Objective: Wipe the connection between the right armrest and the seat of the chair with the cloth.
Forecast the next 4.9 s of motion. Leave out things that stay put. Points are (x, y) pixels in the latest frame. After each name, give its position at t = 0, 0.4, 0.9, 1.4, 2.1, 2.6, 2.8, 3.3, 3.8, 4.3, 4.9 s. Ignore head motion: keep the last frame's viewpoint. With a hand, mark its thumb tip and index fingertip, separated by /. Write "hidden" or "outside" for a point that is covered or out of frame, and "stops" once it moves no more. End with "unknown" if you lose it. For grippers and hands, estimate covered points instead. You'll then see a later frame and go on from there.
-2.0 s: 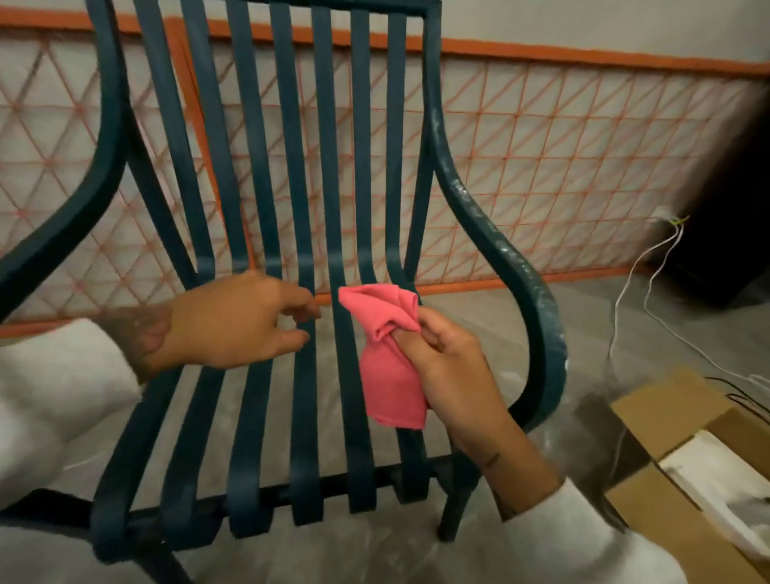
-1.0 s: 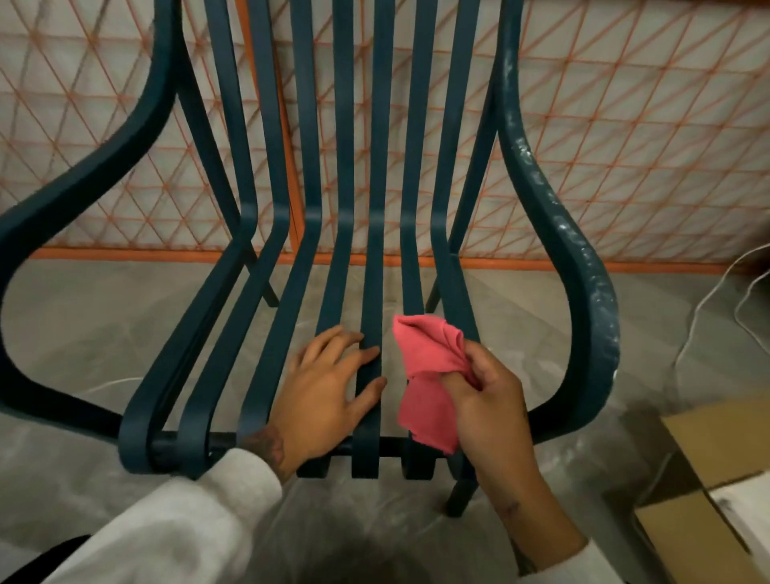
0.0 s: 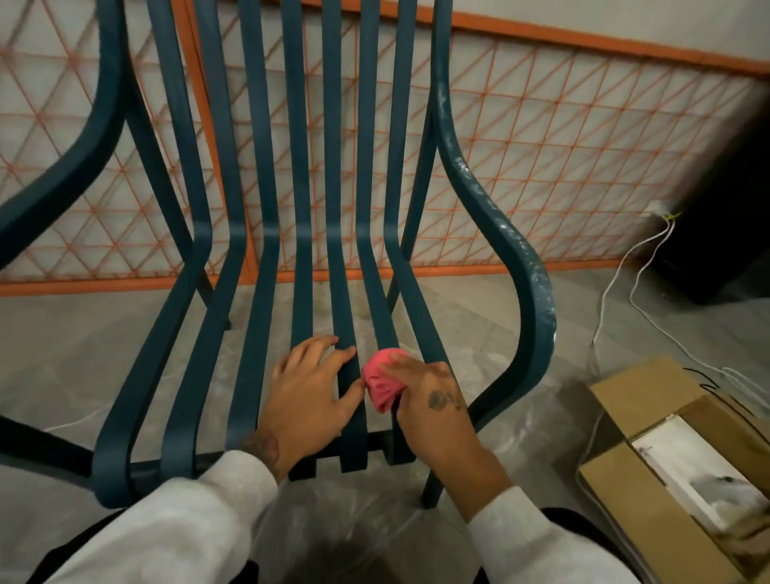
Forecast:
pink cloth: (383, 377) (385, 379) (461, 487) (483, 462) (547, 322) (546, 300) (545, 336) (531, 297) (518, 278) (511, 265) (510, 262)
left hand: (364, 380)/(353, 347) (364, 378)/(351, 346) (420, 396)/(423, 360) (463, 403)/(483, 382) (467, 392)/(491, 373) (465, 397)/(486, 380) (465, 396)/(487, 379) (465, 401)/(488, 382) (462, 392)/(471, 356) (466, 384)/(449, 335) (465, 386)/(449, 336)
right hand: (400, 388)/(384, 376) (410, 383)/(383, 361) (461, 460)/(459, 445) (491, 452)/(497, 433) (553, 339)/(571, 299) (552, 326)/(555, 292) (556, 364)/(567, 325) (537, 334)/(532, 298) (530, 298)/(515, 270) (533, 269)/(512, 244) (532, 269)/(507, 247)

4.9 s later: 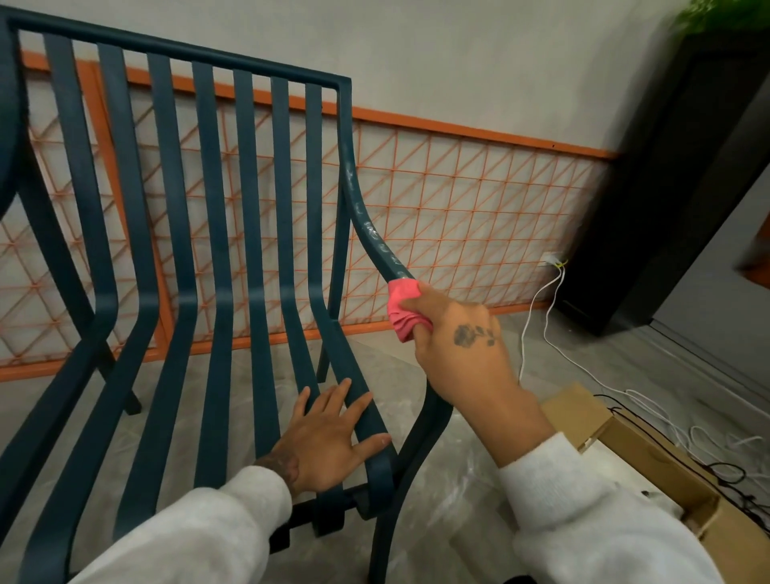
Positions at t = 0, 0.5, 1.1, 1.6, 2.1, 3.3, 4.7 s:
pink cloth: (405, 308) (474, 319) (404, 312) (401, 311) (419, 328) (391, 292) (401, 288)
left hand: (385, 435)/(371, 387) (388, 435)/(373, 386) (385, 433)/(372, 388) (386, 434)/(372, 388) (356, 403)/(344, 361) stops
right hand: (423, 313)/(402, 295) (479, 286)/(471, 271) (417, 317)/(399, 309) (422, 311)/(404, 308) (424, 348)/(410, 319) (400, 286)/(377, 289) (394, 318)/(385, 313)

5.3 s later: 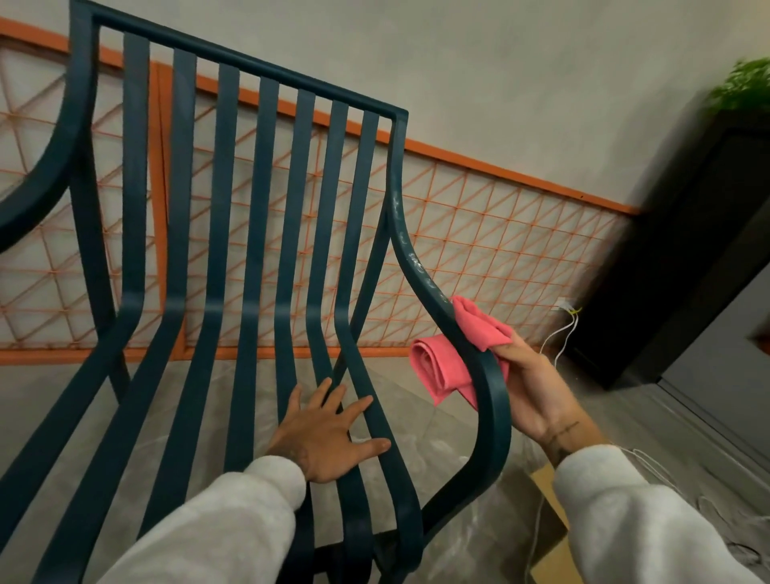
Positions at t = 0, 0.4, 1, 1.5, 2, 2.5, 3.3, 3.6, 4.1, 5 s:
pink cloth: (460, 352) (462, 338) (454, 355) (467, 359) (505, 316) (451, 296) (443, 293) (448, 299) (438, 286) (436, 279)
left hand: (387, 439)/(372, 391) (387, 439)/(371, 391) (389, 439)/(371, 392) (386, 443)/(370, 393) (459, 326)/(461, 342) (465, 323)/(464, 330) (460, 313)/(468, 305) (467, 300)/(442, 290) (466, 299)/(450, 303) (453, 302)/(436, 306)
right hand: (480, 341)/(462, 312) (470, 334)/(451, 330) (461, 346)/(445, 328) (481, 356)/(464, 334) (509, 292)/(492, 282) (457, 298)/(439, 278) (440, 289)/(438, 266) (446, 293)/(439, 273) (439, 282)/(428, 266) (434, 274)/(430, 257)

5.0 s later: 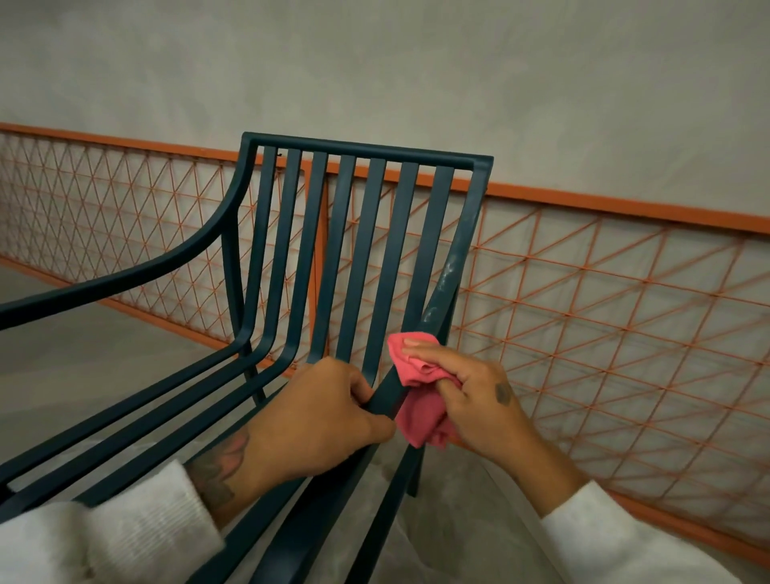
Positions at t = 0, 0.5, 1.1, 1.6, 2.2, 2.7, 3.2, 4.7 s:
pink cloth: (421, 380) (471, 321) (438, 314) (433, 325) (492, 233) (443, 295) (437, 320) (505, 201)
left hand: (395, 424)/(374, 421) (423, 366)/(394, 376) (421, 371)/(391, 374) (420, 374)/(390, 377) (439, 347)/(414, 344) (436, 349)/(408, 350) (434, 353)/(409, 352) (446, 333)/(425, 320)
right hand: (434, 373)/(403, 346) (485, 295)/(466, 271) (459, 314)/(421, 289) (450, 331)/(415, 305) (515, 212)/(488, 190) (456, 297)/(423, 282) (454, 326)/(416, 307) (526, 187)/(494, 167)

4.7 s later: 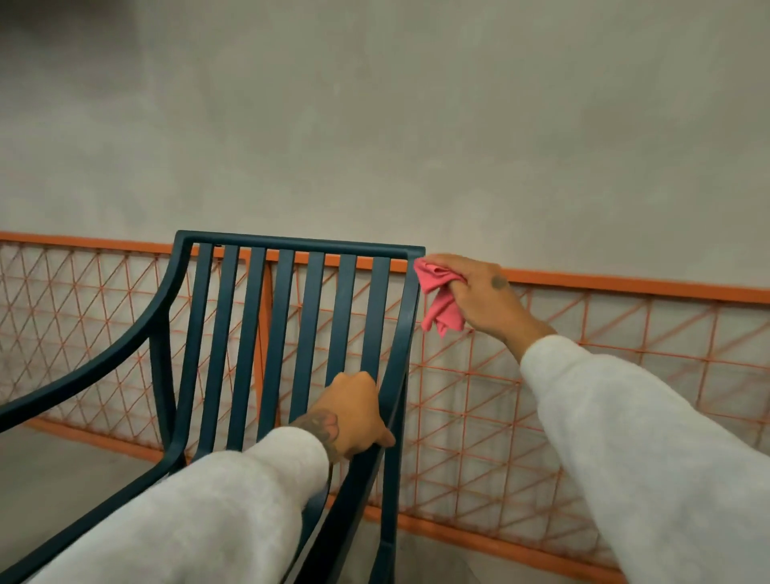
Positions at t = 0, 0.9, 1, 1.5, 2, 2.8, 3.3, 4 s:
pink cloth: (439, 291) (405, 306) (405, 308) (398, 347) (406, 291) (399, 358) (412, 373) (396, 449)
right hand: (456, 279)/(425, 261) (424, 315)/(389, 301) (423, 322)/(388, 307) (414, 355)/(382, 338) (420, 310)/(390, 289) (411, 368)/(386, 344) (419, 381)/(408, 357) (400, 460)/(387, 440)

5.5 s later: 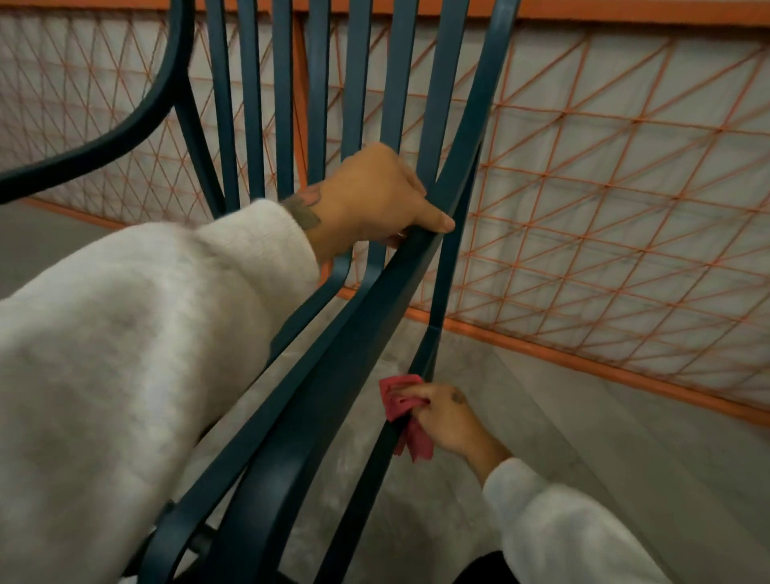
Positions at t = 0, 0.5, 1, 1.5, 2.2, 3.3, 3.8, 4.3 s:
pink cloth: (404, 409) (403, 392) (342, 539) (338, 561) outside outside outside outside
left hand: (455, 220)/(431, 214) (394, 297)/(381, 307) (393, 293)/(383, 306) (390, 296)/(380, 303) (264, 419)/(290, 423) outside/(254, 559) outside outside
right hand: (419, 404)/(395, 392) (409, 396)/(391, 378) (353, 559)/(310, 539) outside/(297, 583) (432, 575)/(389, 534) outside/(116, 582) outside outside

